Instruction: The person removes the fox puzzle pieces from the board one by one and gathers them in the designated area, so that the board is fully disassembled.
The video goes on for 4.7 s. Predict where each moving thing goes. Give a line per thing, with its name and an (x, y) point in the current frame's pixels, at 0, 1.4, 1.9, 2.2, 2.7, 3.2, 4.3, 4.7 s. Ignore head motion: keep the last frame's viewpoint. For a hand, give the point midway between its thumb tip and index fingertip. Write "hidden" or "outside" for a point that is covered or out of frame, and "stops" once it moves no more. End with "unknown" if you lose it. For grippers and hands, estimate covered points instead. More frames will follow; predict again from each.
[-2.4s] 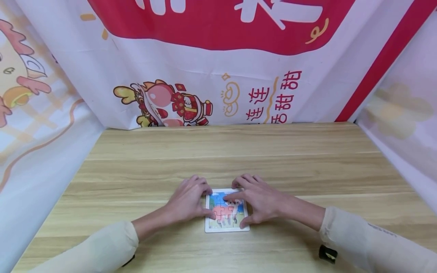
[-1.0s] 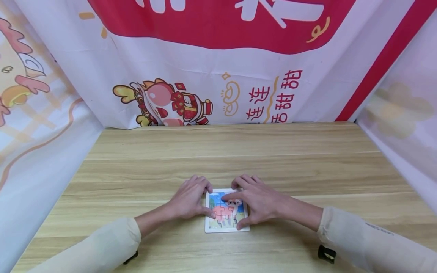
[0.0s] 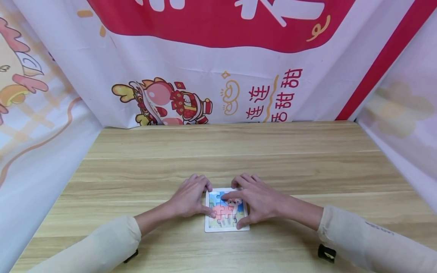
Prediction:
blue sky and cloud puzzle piece: (214, 197) (214, 197) (215, 197) (214, 199) (213, 199) (214, 197) (206, 173) (203, 163)
left hand: (210, 204) (213, 200) (212, 201) (211, 202) (211, 202) (212, 200) (206, 175) (201, 162)

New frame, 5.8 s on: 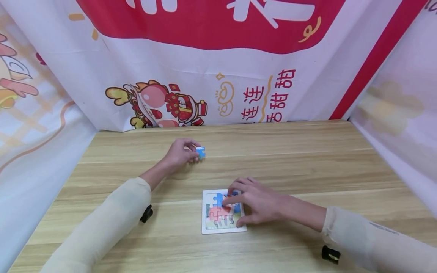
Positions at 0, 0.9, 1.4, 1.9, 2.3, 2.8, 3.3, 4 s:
left hand: (196, 150) (191, 148) (194, 150) (205, 171) (210, 192) (211, 199) stops

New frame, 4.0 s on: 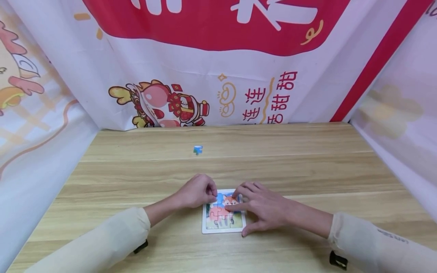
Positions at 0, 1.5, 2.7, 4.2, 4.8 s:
blue puzzle piece with orange fox ear: (222, 199) (223, 189) (219, 166) (220, 149) (219, 148)
left hand: (213, 198) (214, 188) (212, 164) (214, 147) (211, 146)

